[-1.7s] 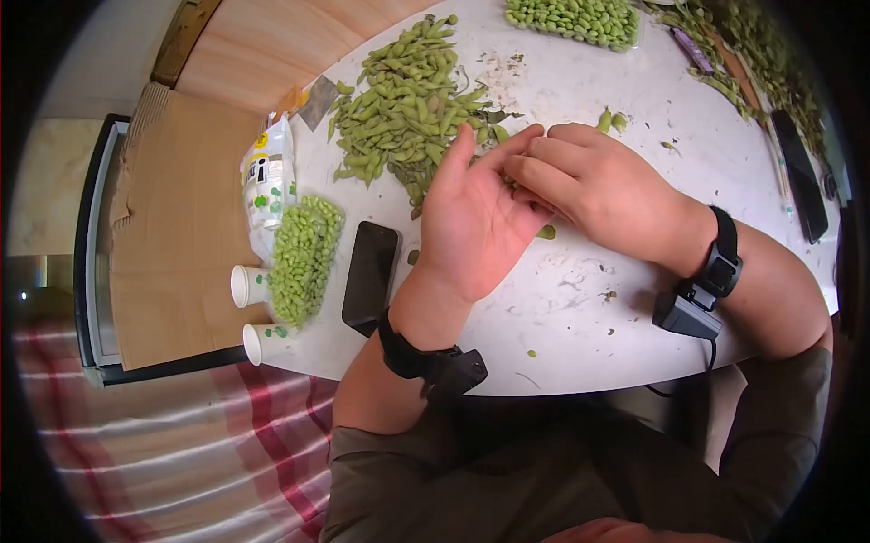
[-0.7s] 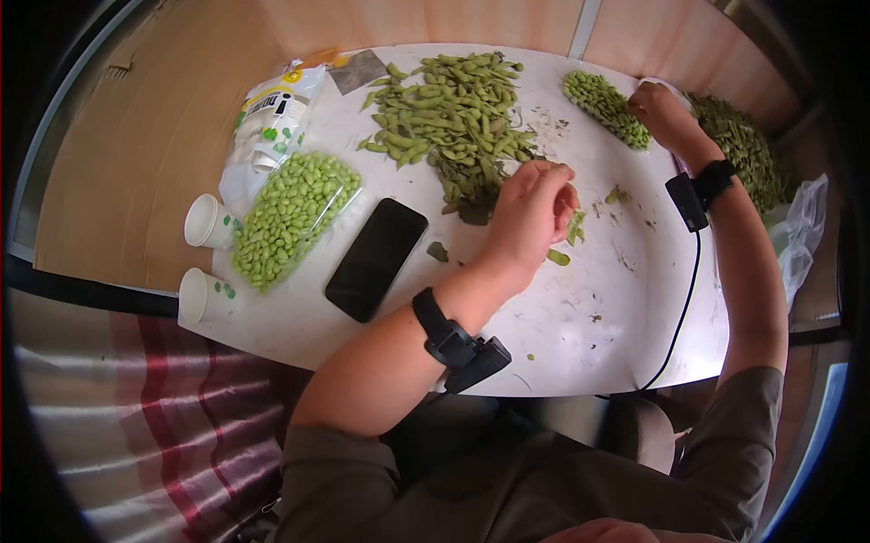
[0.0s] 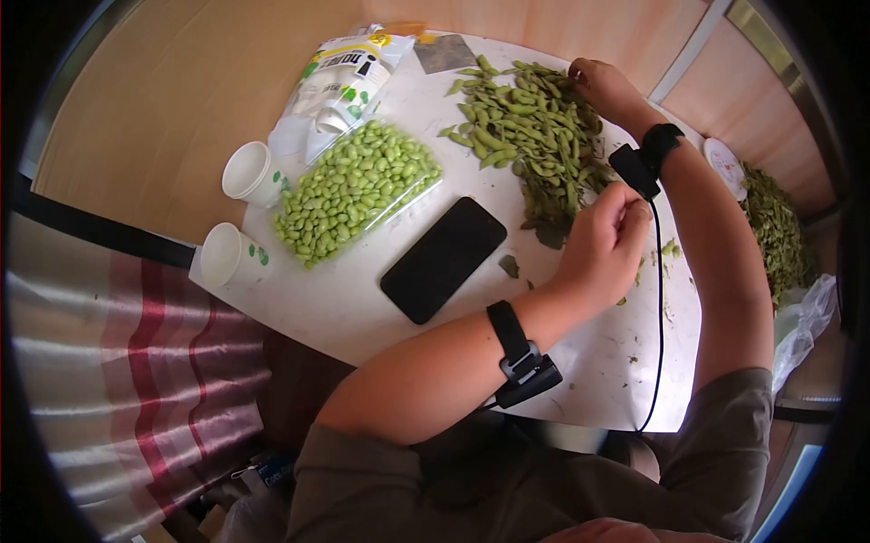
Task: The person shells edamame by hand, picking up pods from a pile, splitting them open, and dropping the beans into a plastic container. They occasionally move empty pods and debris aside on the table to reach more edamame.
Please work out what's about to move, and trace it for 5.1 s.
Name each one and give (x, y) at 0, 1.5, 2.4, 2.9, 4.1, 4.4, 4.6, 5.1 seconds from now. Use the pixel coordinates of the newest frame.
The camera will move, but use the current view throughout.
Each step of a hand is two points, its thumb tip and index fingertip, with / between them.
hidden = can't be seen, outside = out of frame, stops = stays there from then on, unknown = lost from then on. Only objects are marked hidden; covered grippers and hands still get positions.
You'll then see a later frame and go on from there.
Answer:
green edamame pod: hidden (659, 248) (666, 242) (647, 211) (655, 250) (646, 249) (653, 248) (660, 244)
left hand: (642, 205)/(642, 219) (654, 247)/(647, 242) (660, 246)/(656, 246) (640, 202)/(643, 198) (638, 244)/(641, 251) (628, 249)/(629, 256) (637, 254)/(636, 257) (660, 247)/(659, 234)
right hand: (576, 81)/(573, 70) (667, 260)/(676, 265) (673, 260)/(683, 262) (672, 245)/(682, 245) (667, 271)/(676, 263) (659, 275)/(668, 265) (662, 269)/(672, 263) (662, 265)/(668, 262)

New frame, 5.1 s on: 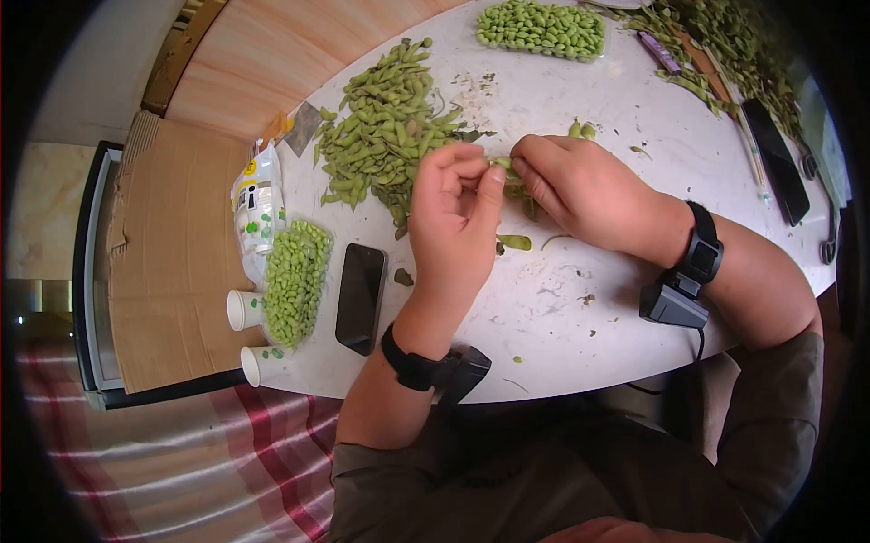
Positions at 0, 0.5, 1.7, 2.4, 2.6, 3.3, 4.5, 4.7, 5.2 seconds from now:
left hand: (497, 170)/(492, 154) (504, 182)/(502, 163) (512, 194)/(493, 203) (498, 183)/(504, 193) (496, 176)/(503, 190) (505, 188)/(506, 203) (498, 178)/(495, 196) (495, 175)/(493, 194) (499, 176)/(499, 202)
right hand: (526, 183)/(535, 171) (531, 185)/(534, 177) (518, 177)/(521, 167) (519, 159)/(513, 140) (518, 191)/(498, 165) (527, 197)/(518, 169) (530, 185)/(541, 186) (529, 185)/(539, 191) (523, 179)/(536, 178)

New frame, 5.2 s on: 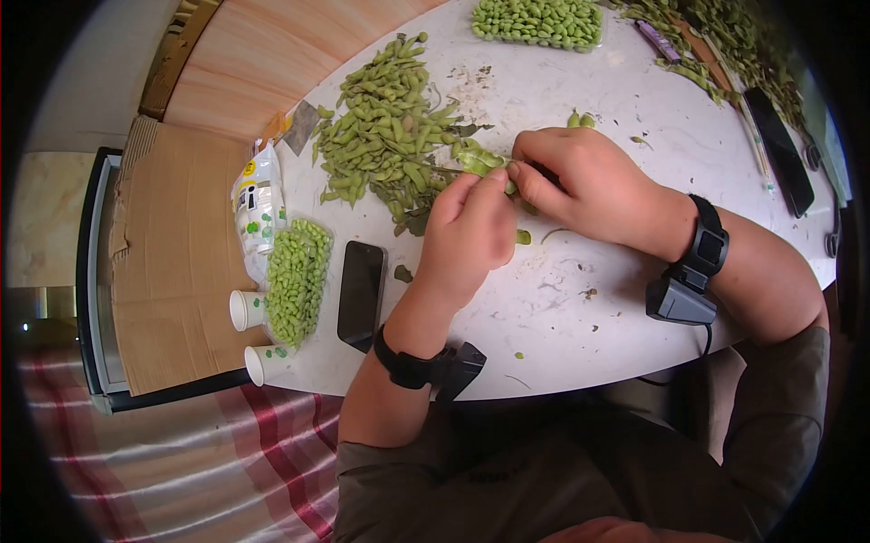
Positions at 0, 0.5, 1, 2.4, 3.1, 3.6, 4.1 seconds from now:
green edamame pod: (481, 162) (506, 131) (516, 157) hidden hidden hidden hidden
green edamame pod: hidden hidden hidden hidden (446, 108) (485, 156) (488, 169)
left hand: (495, 169)/(496, 196) (488, 184)/(508, 185) (481, 167)/(501, 161) (511, 193)/(511, 196) (413, 158)/(394, 151) (489, 169)/(484, 163) (498, 178)/(489, 170)
right hand: (520, 172)/(533, 170) (530, 145)/(532, 136) (541, 141)/(534, 134) (504, 13)/(495, 1) (465, 105)/(452, 94) (507, 158)/(501, 139) (512, 169)/(499, 150)

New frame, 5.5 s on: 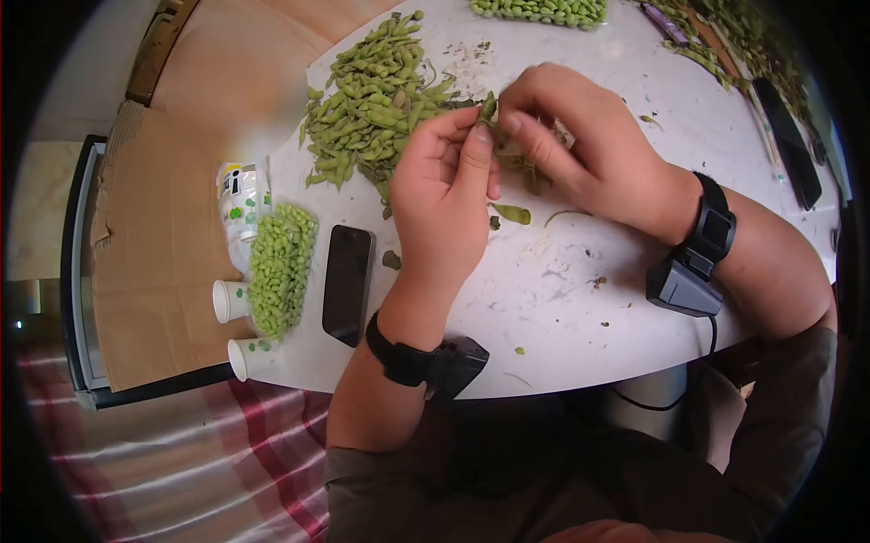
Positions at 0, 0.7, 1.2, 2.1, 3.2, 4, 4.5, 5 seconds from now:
green edamame pod: (487, 110) (495, 123) (499, 118) (502, 125) (489, 124) (485, 137) (499, 153) (476, 136)
left hand: (485, 129)/(481, 115) (495, 140)/(490, 127) (492, 141)/(490, 123) (500, 143)/(502, 120) (494, 151)/(477, 142) (490, 146)/(495, 143) (498, 150)/(497, 145) (488, 139)/(496, 140)
right hand: (513, 138)/(515, 117) (514, 122)/(483, 97) (530, 72)/(513, 72) (516, 153)/(522, 150) (508, 144)/(513, 132) (509, 145)/(497, 128) (514, 141)/(507, 140) (518, 135)/(507, 115)

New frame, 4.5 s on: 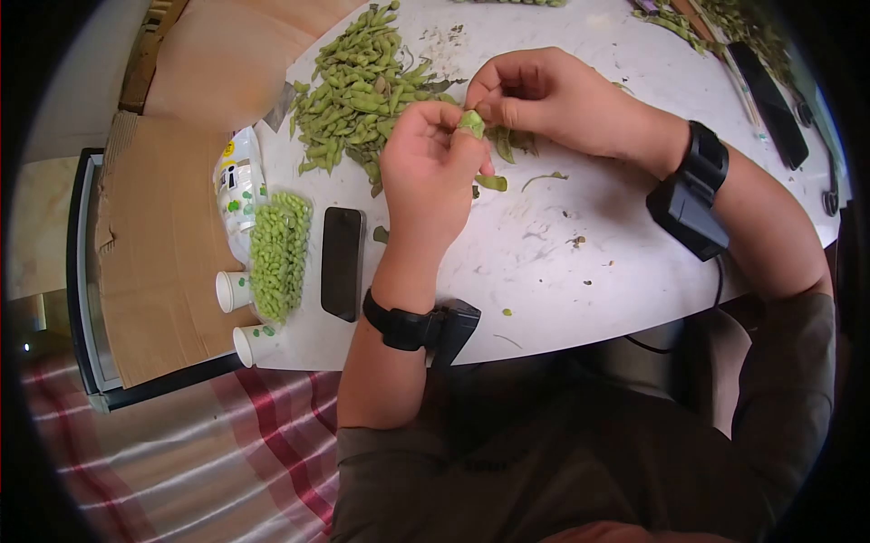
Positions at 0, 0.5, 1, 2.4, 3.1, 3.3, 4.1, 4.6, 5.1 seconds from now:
green edamame pod: (470, 125) (447, 112) hidden hidden hidden hidden hidden hidden hidden
small green edamame pod: hidden hidden hidden (433, 82) (463, 54) (463, 66) (446, 92) (463, 98) (460, 94)
left hand: (469, 123)/(468, 118) (459, 113)/(467, 113) (457, 126)/(454, 97) (549, 458)/(549, 434) (552, 389)/(585, 365) (541, 331)/(553, 310) (447, 105)/(453, 94) (462, 115)/(453, 102) (456, 112)/(464, 99)
right hand: (482, 113)/(478, 113) (484, 107)/(472, 89) (499, 6)/(495, 11) (437, 74)/(439, 71) (474, 43)/(472, 42) (483, 58)/(475, 52) (479, 93)/(462, 71) (486, 101)/(468, 79) (491, 93)/(468, 70)

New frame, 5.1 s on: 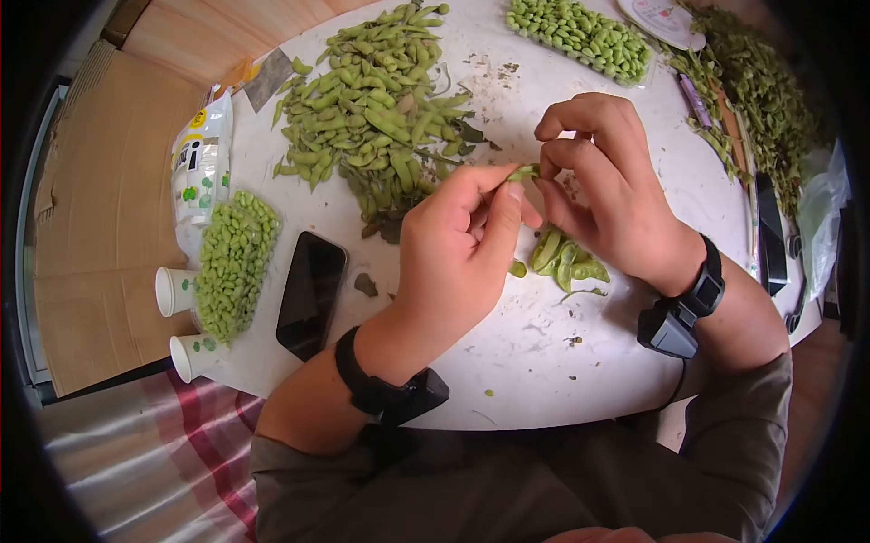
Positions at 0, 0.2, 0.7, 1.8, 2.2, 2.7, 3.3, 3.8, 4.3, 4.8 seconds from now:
small green edamame pod: (523, 172) (518, 171) (520, 168) (530, 173) (522, 188) (491, 156) (508, 195) (518, 182) (523, 173) (528, 178)
left hand: (512, 191)/(521, 175) (510, 187)/(516, 174) (502, 184)/(513, 152) (521, 196)/(515, 165) (500, 199)/(505, 186) (485, 172)/(490, 150) (519, 199)/(517, 182) (513, 196)/(512, 179) (505, 185)/(522, 178) (509, 189)/(512, 174)
right hand: (554, 180)/(555, 158) (549, 189)/(546, 168) (553, 179)/(552, 168) (557, 181)/(560, 159) (550, 200)/(546, 181) (573, 151)/(571, 130) (544, 193)/(542, 185) (582, 215)/(572, 196) (558, 190)/(570, 170) (551, 176)/(553, 176)

